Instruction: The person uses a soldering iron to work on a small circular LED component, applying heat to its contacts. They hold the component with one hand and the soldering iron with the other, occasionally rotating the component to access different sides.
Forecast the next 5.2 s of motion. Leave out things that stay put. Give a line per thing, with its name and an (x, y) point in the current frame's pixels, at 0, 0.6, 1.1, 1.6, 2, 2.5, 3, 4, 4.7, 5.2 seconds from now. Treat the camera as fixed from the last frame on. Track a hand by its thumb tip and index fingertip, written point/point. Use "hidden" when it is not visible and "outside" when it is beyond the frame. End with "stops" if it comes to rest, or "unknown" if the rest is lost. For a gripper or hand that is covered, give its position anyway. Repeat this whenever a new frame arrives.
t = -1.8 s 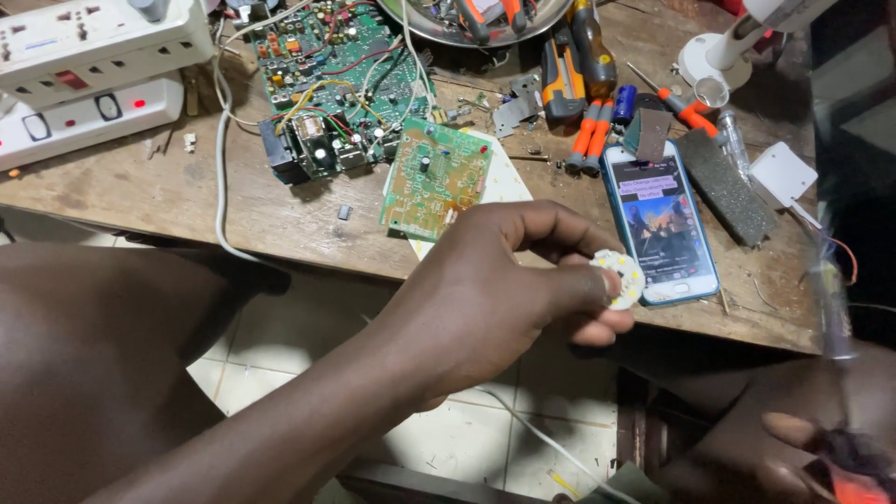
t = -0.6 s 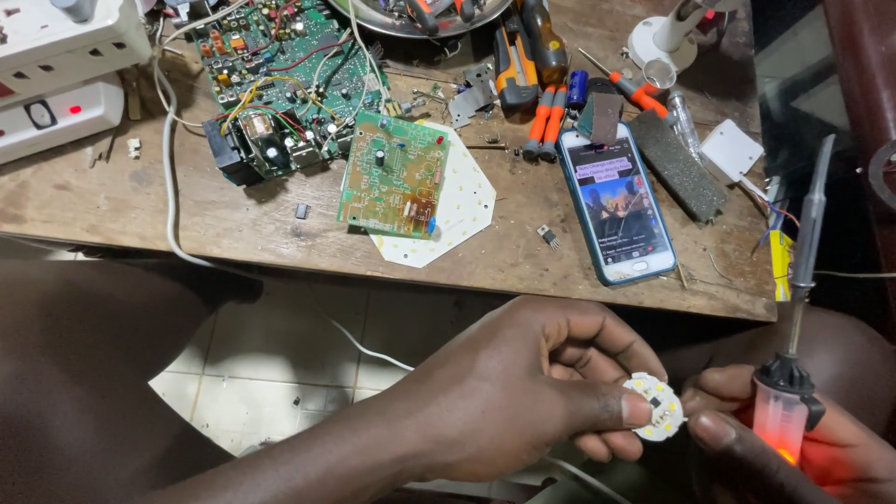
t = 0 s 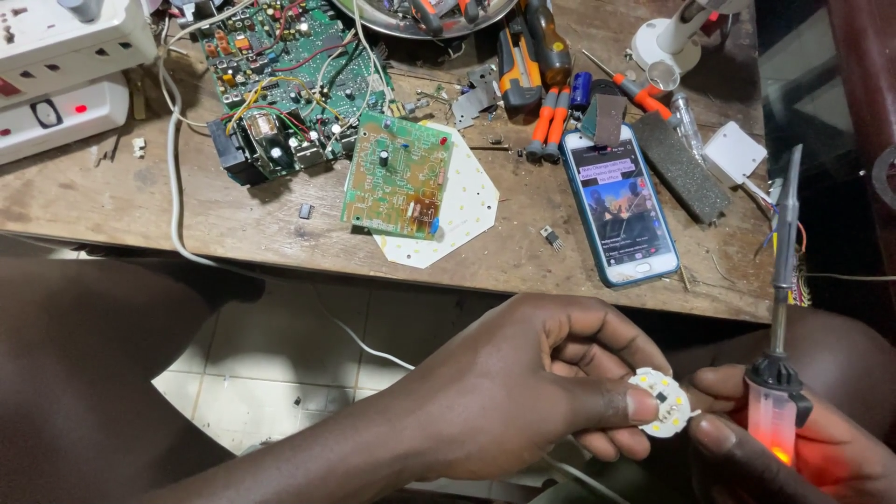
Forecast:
small round white LED board: (659, 402) (629, 369) (644, 399) (653, 407) (649, 412) (608, 367) (565, 224) (497, 61) (467, 39) (484, 66)
soldering iron with glowing red handle: (774, 375) (778, 372) (760, 380) (758, 377) (755, 383) (774, 373) (717, 397) (678, 181) (874, 232) (848, 321)
left hand: (658, 403)/(667, 385) (636, 360)/(613, 364) (657, 383)/(628, 397) (653, 401)/(650, 399) (651, 415)/(645, 411) (608, 364)/(605, 366) (560, 222)/(546, 222) (492, 56)/(483, 72) (458, 28)/(448, 33) (475, 56)/(462, 55)
right hand: (698, 441)/(699, 380) (702, 422)/(706, 382) (680, 422)/(685, 391) (675, 428)/(685, 394) (668, 425)/(672, 403) (713, 415)/(703, 382) (696, 446)/(683, 382) (674, 205)/(678, 219) (851, 256)/(797, 289) unknown

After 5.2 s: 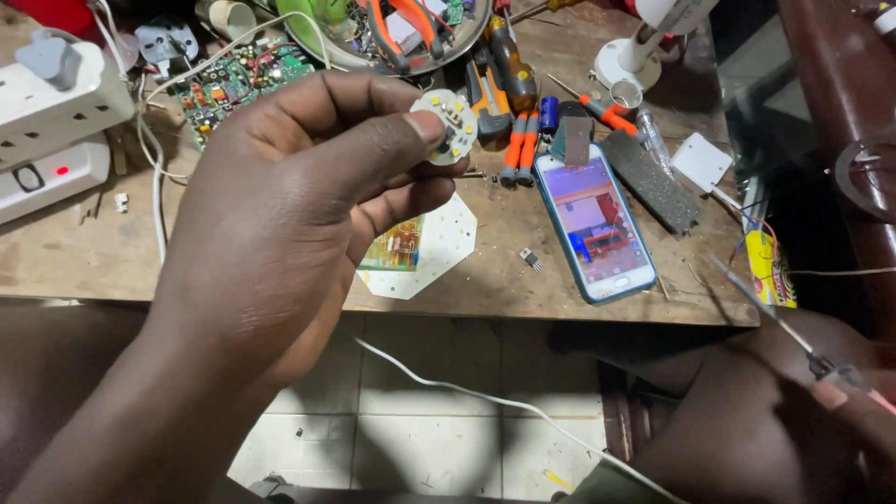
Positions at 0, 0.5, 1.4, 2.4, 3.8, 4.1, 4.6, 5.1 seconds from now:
small round white LED board: (442, 127) (453, 143) (494, 191) (482, 189) (488, 198) stops
soldering iron with glowing red handle: (825, 320) (819, 375) (729, 224) (730, 247) (722, 256) (725, 254) (742, 267) (716, 256)
left hand: (432, 121)/(421, 119) (442, 136)/(434, 137) (489, 180)/(490, 180) (475, 180)/(474, 179) (482, 186)/(484, 193) stops

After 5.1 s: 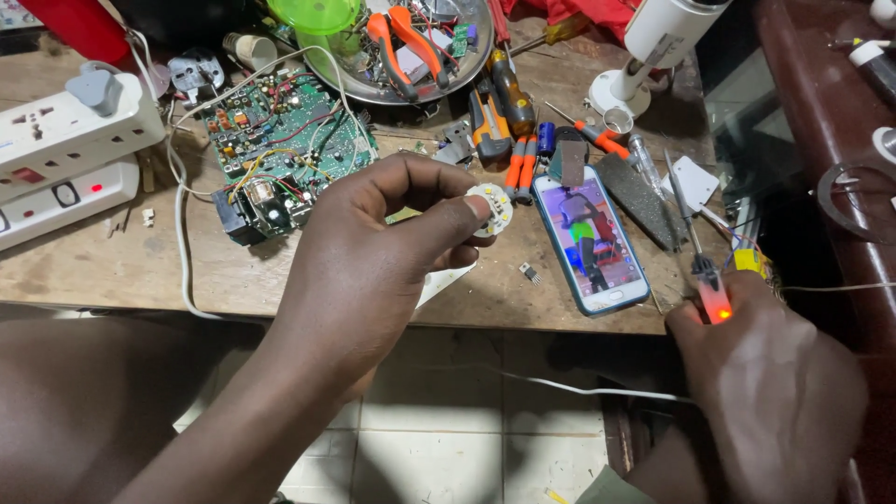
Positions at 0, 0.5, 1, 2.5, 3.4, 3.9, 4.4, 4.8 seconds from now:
small round white LED board: (487, 210) (488, 208) (485, 209) (539, 266) (514, 255) (501, 240) stops
soldering iron with glowing red handle: (703, 266) (754, 275) (717, 263) (641, 266) (629, 169) (588, 166) (579, 171) (590, 167)
left hand: (482, 199)/(481, 205) (483, 197)/(481, 205) (480, 195)/(479, 205) (550, 284)/(554, 233) (513, 266)/(531, 220) (497, 253)/(503, 220) (493, 253)/(501, 214) (497, 256)/(508, 220)
right hand: (690, 310)/(718, 313) (703, 312)/(730, 323) (690, 307)/(719, 322) (557, 320)/(605, 341) (551, 237)/(576, 251) (532, 244)/(567, 250) (526, 242)/(566, 243) (531, 238)/(563, 243)

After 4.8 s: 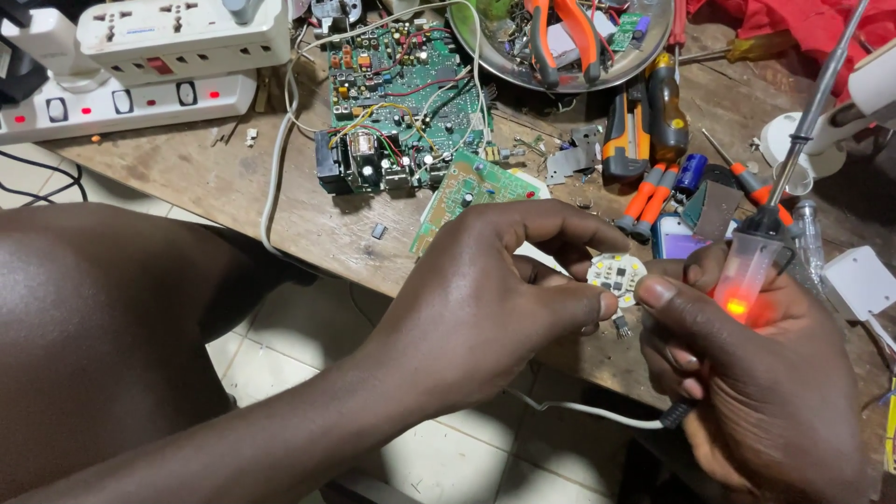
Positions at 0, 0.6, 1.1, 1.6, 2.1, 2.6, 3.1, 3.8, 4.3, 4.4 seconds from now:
small round white LED board: (616, 280) (592, 244) (537, 193) (596, 242) (594, 243) (495, 130) (529, 149) (596, 166) (563, 165) (562, 167)
soldering iron with glowing red handle: (762, 225) (759, 232) (751, 279) (681, 249) (676, 250) (690, 317) (695, 346) (822, 410) (708, 354) (709, 355)
left hand: (610, 298)/(636, 259) (590, 263)/(607, 224) (543, 220)/(538, 176) (602, 265)/(585, 227) (598, 263)/(584, 224) (502, 154)/(495, 110) (536, 172)/(531, 125) (589, 197)/(597, 131) (555, 191)/(573, 136) (552, 193)/(573, 139)
right hand: (646, 284)/(687, 304) (713, 264)/(669, 285) (687, 323)/(677, 319) (586, 303)/(606, 290) (582, 304)/(606, 293) (685, 331)/(640, 320) (717, 369)/(636, 354) (752, 441)/(710, 419) (724, 373)/(656, 372) (723, 372)/(655, 372)

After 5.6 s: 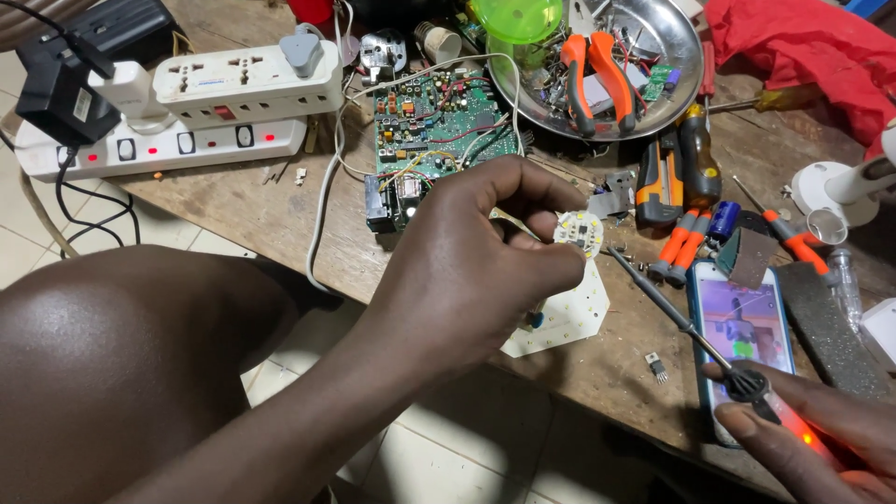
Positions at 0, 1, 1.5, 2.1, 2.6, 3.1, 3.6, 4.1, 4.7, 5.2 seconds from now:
right hand: (729, 414)/(718, 367) (719, 421)/(726, 360) (720, 421)/(725, 356) (718, 420)/(726, 356) (722, 423)/(723, 359) (740, 415)/(750, 357) (737, 419)/(745, 355) (743, 420)/(755, 353) (742, 415)/(750, 357) (735, 414)/(746, 351)

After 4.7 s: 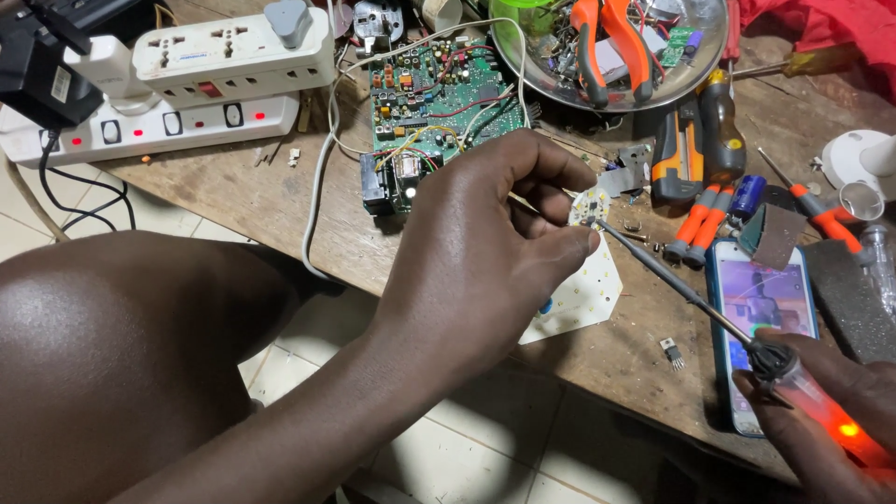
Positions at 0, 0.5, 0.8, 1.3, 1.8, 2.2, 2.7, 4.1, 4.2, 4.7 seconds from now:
small round white LED board: (588, 209) (587, 207) (588, 205) (590, 205) (634, 234) (655, 278) (587, 196) (587, 207) stops
soldering iron with glowing red handle: (770, 361) (765, 358) (769, 358) (770, 357) (800, 330) (793, 311) (766, 358) (746, 357) stops
left hand: (584, 234)/(594, 188) (574, 230)/(593, 190) (582, 227)/(591, 187) (585, 230)/(594, 187) (645, 265)/(619, 211) (659, 297)/(642, 259) (587, 218)/(592, 175) (572, 230)/(597, 186) (572, 230)/(597, 188) (582, 237)/(599, 190)
right hand: (762, 400)/(772, 339) (756, 399)/(769, 334) (764, 400)/(772, 334) (761, 394)/(772, 340) (745, 355)/(750, 350) (756, 347)/(741, 313) (743, 396)/(773, 344) (727, 402)/(752, 341) stops

